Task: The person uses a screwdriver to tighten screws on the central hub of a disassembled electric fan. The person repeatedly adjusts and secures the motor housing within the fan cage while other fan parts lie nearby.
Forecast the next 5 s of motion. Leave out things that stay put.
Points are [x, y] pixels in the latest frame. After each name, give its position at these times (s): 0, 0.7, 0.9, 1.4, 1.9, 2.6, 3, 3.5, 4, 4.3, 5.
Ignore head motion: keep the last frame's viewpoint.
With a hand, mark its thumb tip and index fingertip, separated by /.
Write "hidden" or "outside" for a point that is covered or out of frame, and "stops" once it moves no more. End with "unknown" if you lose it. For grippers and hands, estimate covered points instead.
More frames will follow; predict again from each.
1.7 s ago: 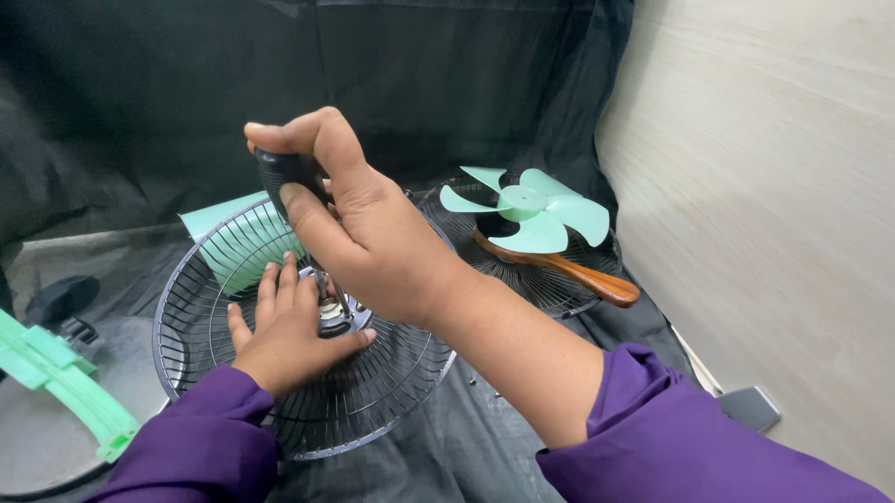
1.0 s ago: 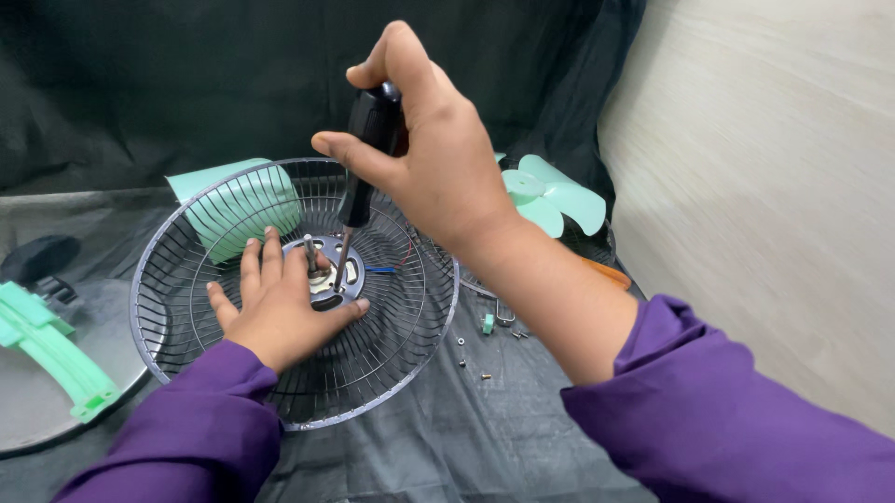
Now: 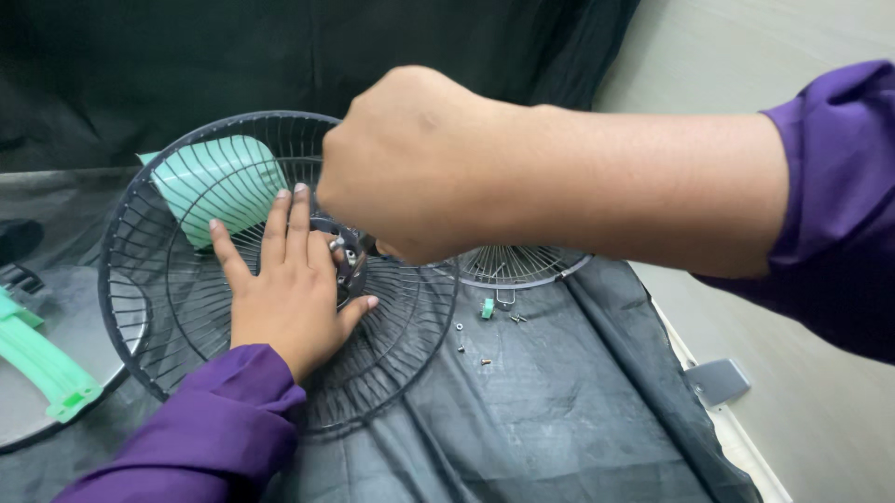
black-handled screwdriver: [368, 246] [412, 309] [434, 308] [406, 280] [408, 273] [444, 279] [416, 281] [407, 281] [439, 267] [455, 270] [409, 278]
left hand: [373, 298]/[316, 226] [359, 298]/[311, 243] [362, 299]/[309, 246] [369, 299]/[320, 252] [363, 301]/[323, 250] [362, 298]/[318, 245] [364, 296]/[325, 240] [358, 297]/[318, 245] stops
right hand: [405, 224]/[407, 200] [408, 321]/[439, 346] [414, 286]/[408, 325] [460, 292]/[457, 287] [421, 285]/[467, 296] [418, 263]/[426, 306] [450, 291]/[423, 256] [431, 291]/[424, 275] [407, 261]/[419, 278] [424, 280]/[433, 287] [442, 281]/[424, 272]

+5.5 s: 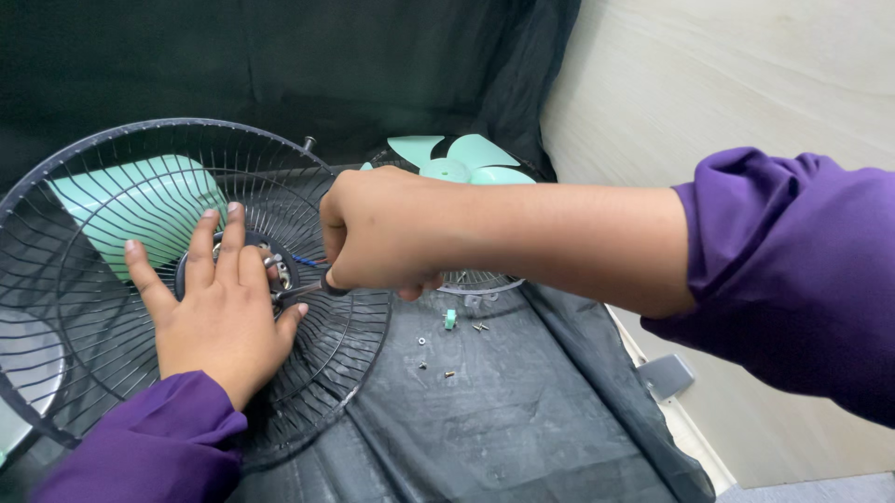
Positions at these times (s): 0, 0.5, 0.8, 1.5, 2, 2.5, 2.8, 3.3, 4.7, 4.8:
black-handled screwdriver: [334, 284] [353, 275] [311, 283] [343, 283] [340, 283] [311, 282] [338, 276] [288, 284] [378, 270] [388, 272]
right hand: [343, 280]/[358, 269] [388, 282]/[324, 238] [386, 289]/[355, 281] [358, 292]/[337, 272] [393, 287]/[343, 268] [371, 305]/[363, 296] [343, 275]/[336, 265] [358, 284]/[342, 272] [359, 257]/[380, 283] [362, 279]/[386, 280]

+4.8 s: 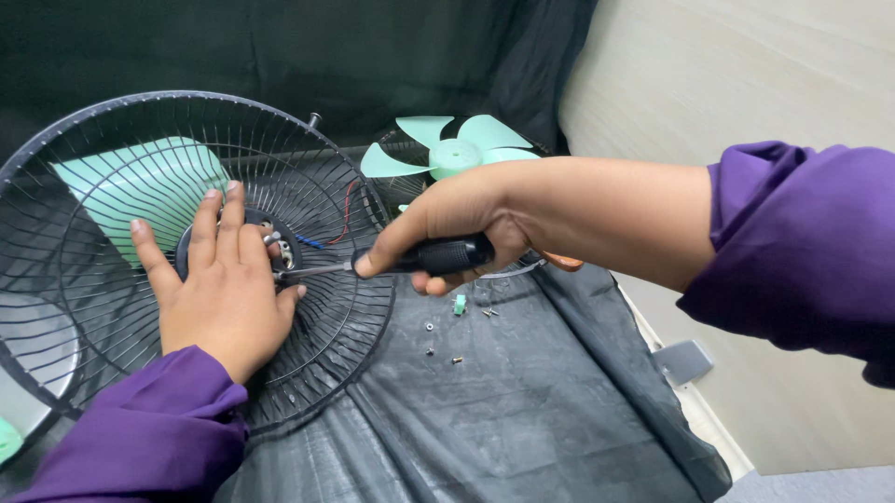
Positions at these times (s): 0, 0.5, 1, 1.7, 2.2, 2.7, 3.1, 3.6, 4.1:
black-handled screwdriver: [394, 261] [316, 273] [340, 265] [371, 260] [336, 269] [350, 274] [356, 272] [315, 270] [353, 262]
left hand: [295, 291]/[254, 234] [302, 290]/[263, 244] [292, 295]/[258, 254] [296, 288]/[262, 248] stops
right hand: [368, 267]/[392, 269] [392, 291]/[376, 275] [357, 268]/[364, 257] [386, 270]/[355, 242] [400, 272]/[385, 259] [372, 290]/[376, 268] [382, 312]/[373, 261] [399, 275]/[350, 245] [397, 264]/[357, 254]

